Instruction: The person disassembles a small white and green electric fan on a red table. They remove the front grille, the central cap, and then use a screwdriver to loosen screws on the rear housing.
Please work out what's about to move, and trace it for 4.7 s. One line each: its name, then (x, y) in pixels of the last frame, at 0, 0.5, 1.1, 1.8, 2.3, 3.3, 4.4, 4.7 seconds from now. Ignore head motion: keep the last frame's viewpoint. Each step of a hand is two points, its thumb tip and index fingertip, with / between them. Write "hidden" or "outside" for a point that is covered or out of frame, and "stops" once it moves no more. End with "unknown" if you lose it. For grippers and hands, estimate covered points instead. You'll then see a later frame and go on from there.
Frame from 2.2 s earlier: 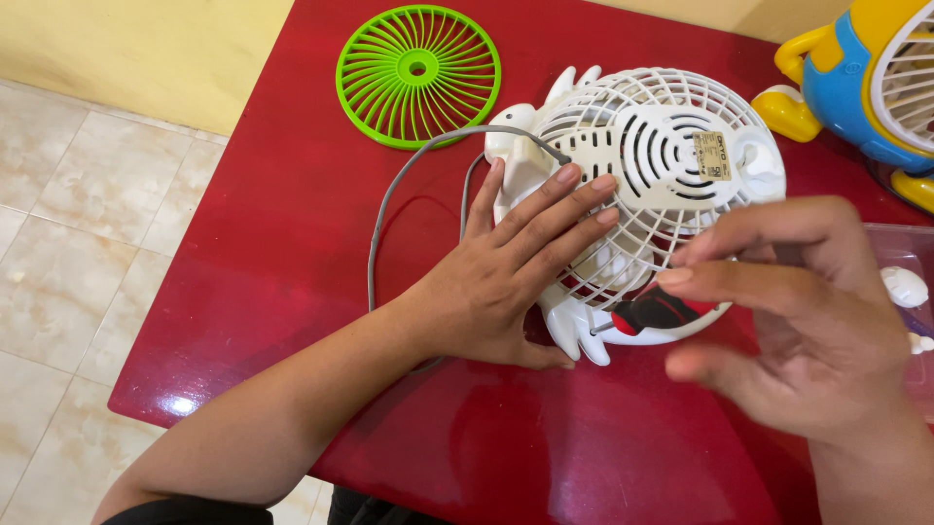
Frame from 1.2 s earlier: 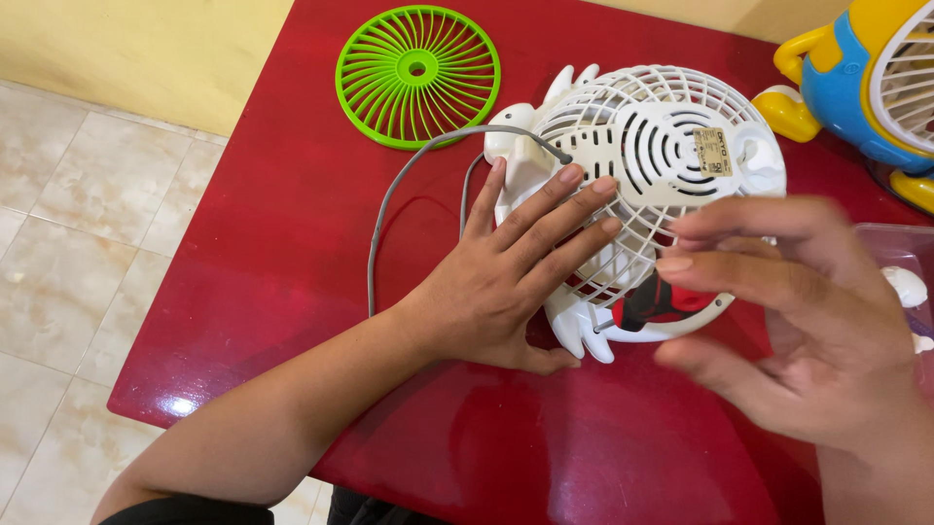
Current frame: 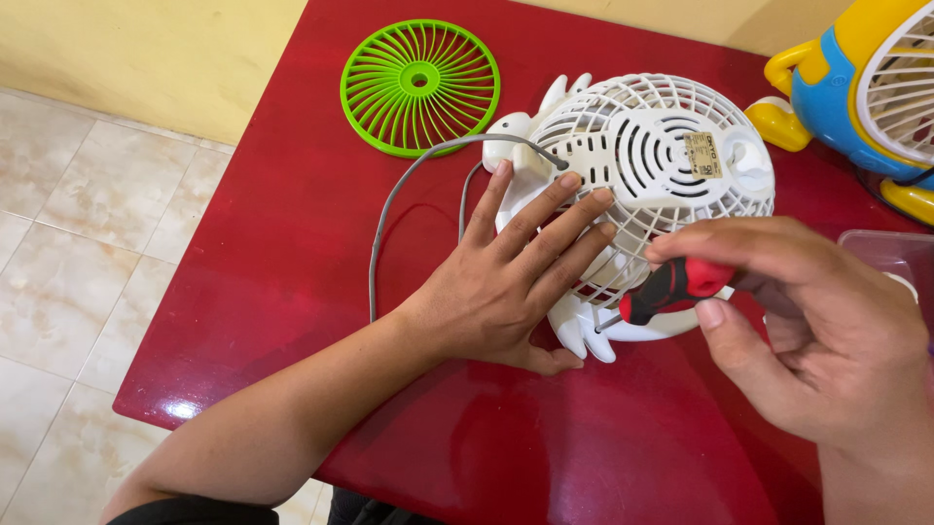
red and black screwdriver: (657, 293) (653, 300) (654, 292) (661, 291) (673, 309) (755, 333) (656, 359) (651, 360)
left hand: (575, 366)/(608, 222) (581, 364)/(606, 219) (597, 363)/(607, 218) (600, 362)/(607, 215) (596, 365)/(607, 216) (594, 358)/(635, 264) (586, 350)/(610, 336) (582, 353)/(608, 337)
right hand: (695, 302)/(696, 232) (656, 319)/(686, 250) (660, 338)/(681, 255) (665, 291)/(672, 232) (668, 326)/(696, 263) (734, 331)/(728, 270) (618, 353)/(631, 331) (615, 353)/(628, 335)

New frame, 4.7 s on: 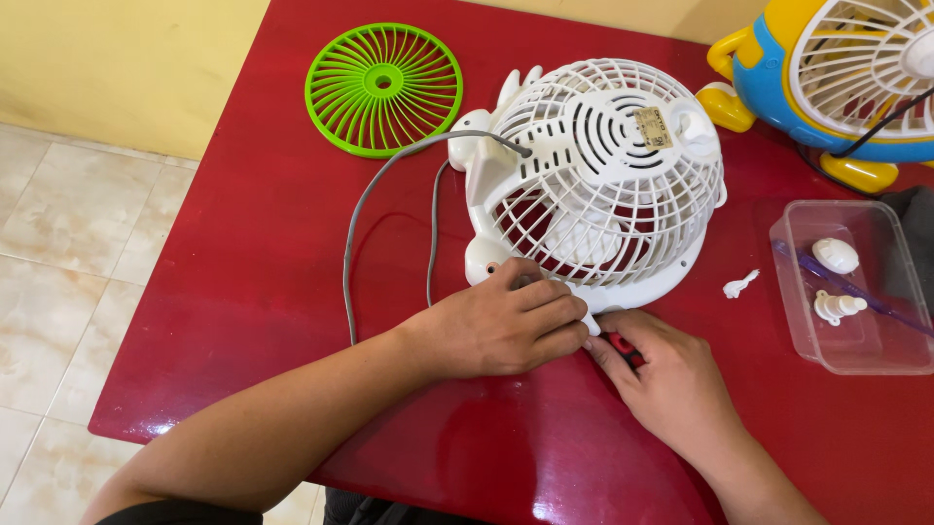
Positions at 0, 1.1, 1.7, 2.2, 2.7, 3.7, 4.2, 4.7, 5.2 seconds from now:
red and black screwdriver: (625, 347) (801, 353) (767, 430) (735, 452) (730, 466) (652, 455) (638, 358) (675, 353) (647, 353)
white electric fan: (595, 190) (598, 200) (602, 218) (598, 224) (594, 226) (595, 221) (586, 234) (590, 258) (578, 255)
left hand: (557, 343)/(581, 326) (562, 317)/(573, 204) (523, 303)/(556, 217) (516, 306)/(555, 235) (513, 301)/(552, 234) (514, 297)/(550, 232) (512, 309)/(549, 221) (511, 309)/(545, 215) (505, 305)/(528, 203)
right hand: (590, 343)/(602, 325) (847, 376)/(844, 366) (828, 409)/(780, 408) (779, 435)/(756, 451) (784, 447)/(776, 469) (705, 477)/(676, 448) (630, 384)/(660, 340) (659, 370)/(650, 354) (650, 298)/(638, 346)

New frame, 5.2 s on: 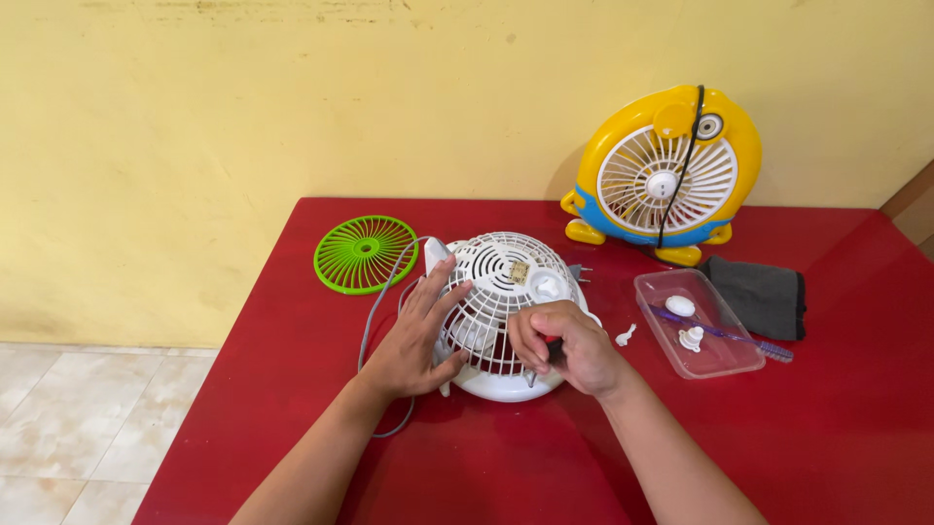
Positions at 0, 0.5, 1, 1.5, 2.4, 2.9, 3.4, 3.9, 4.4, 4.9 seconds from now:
right hand: (542, 316)/(549, 354) (567, 310)/(537, 328) (572, 320)/(542, 320) (580, 318)/(540, 324) (578, 315)/(542, 334) (579, 316)/(542, 331) (594, 318)/(545, 348) (565, 356)/(557, 336) (578, 348)/(544, 345) (573, 336)/(537, 344)

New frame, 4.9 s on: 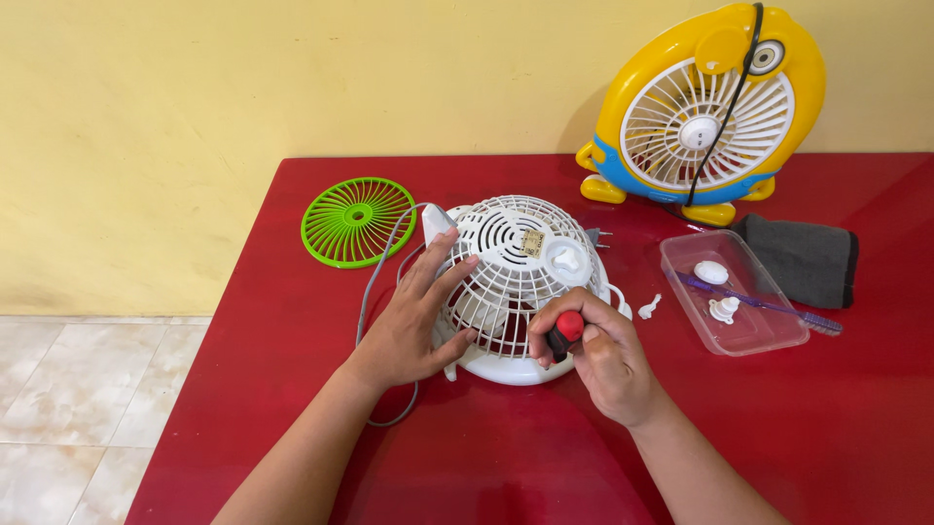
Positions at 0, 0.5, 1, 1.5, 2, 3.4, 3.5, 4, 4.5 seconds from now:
red and black screwdriver: (562, 335) (564, 333) (563, 325) (563, 328) (561, 335) (538, 344) (541, 341) (542, 347) (526, 349)
white electric fan: (512, 286) (515, 286) (508, 287) (504, 286) (506, 284) (489, 294) (488, 297) (495, 297) (501, 291)
left hand: (472, 336)/(474, 259) (472, 335)/(474, 258) (472, 336)/(472, 260) (469, 335)/(469, 261) (469, 336)/(469, 261) (507, 355)/(503, 286) (506, 358)/(503, 290) (505, 359)/(507, 292) (497, 357)/(503, 291)
right hand: (586, 324)/(544, 333) (588, 317)/(550, 328) (597, 301)/(555, 309) (601, 313)/(555, 303) (627, 315)/(560, 310) (536, 339)/(528, 319) (543, 355)/(529, 334) (544, 350)/(529, 323) (515, 365)/(500, 330)

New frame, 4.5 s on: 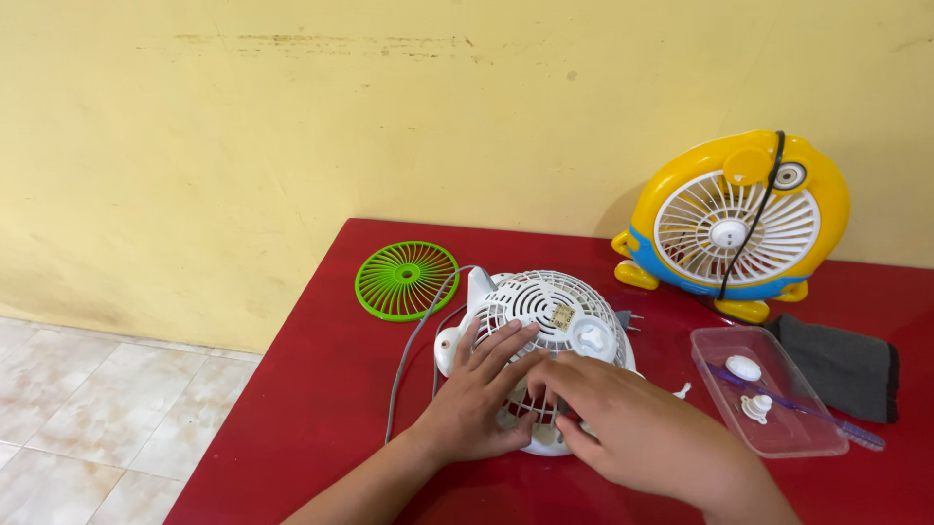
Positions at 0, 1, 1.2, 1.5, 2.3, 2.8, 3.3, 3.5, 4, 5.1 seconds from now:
red and black screwdriver: (562, 413) (569, 413) (567, 415) (566, 423) (579, 402) (581, 412) (585, 406) (580, 406) (581, 397) (584, 412)
right hand: (550, 426)/(539, 390) (549, 416)/(550, 368) (579, 428)/(538, 398) (540, 406)/(540, 398) (546, 424)/(527, 356) (580, 429)/(543, 380) (587, 420)/(560, 355) (582, 431)/(558, 384) (567, 418)/(557, 348) (565, 433)/(553, 379)

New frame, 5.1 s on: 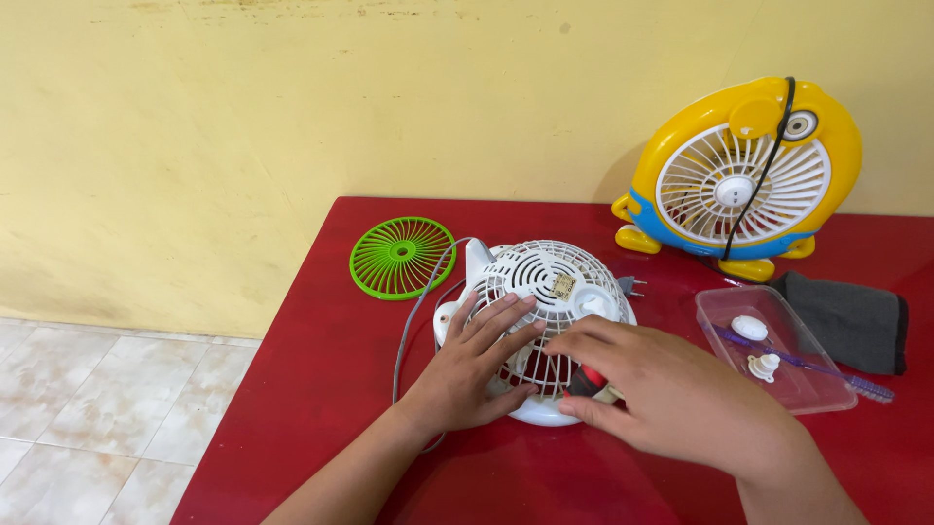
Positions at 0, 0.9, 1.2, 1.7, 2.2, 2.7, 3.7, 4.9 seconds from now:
red and black screwdriver: (582, 384) (574, 385) (580, 376) (573, 378) (577, 381) (572, 393) (568, 387) (568, 368)
left hand: (533, 390)/(541, 323) (534, 392)/(544, 325) (533, 390)/(543, 322) (533, 392)/(543, 323) (532, 392)/(542, 324) (534, 391)/(543, 323) (533, 388)/(542, 321) (591, 390)/(563, 323)
right hand: (563, 406)/(549, 353) (584, 406)/(558, 371) (577, 389)/(543, 338) (574, 398)/(545, 354) (582, 394)/(545, 352) (555, 372)/(575, 347) (558, 374)/(568, 349) (623, 381)/(620, 324)

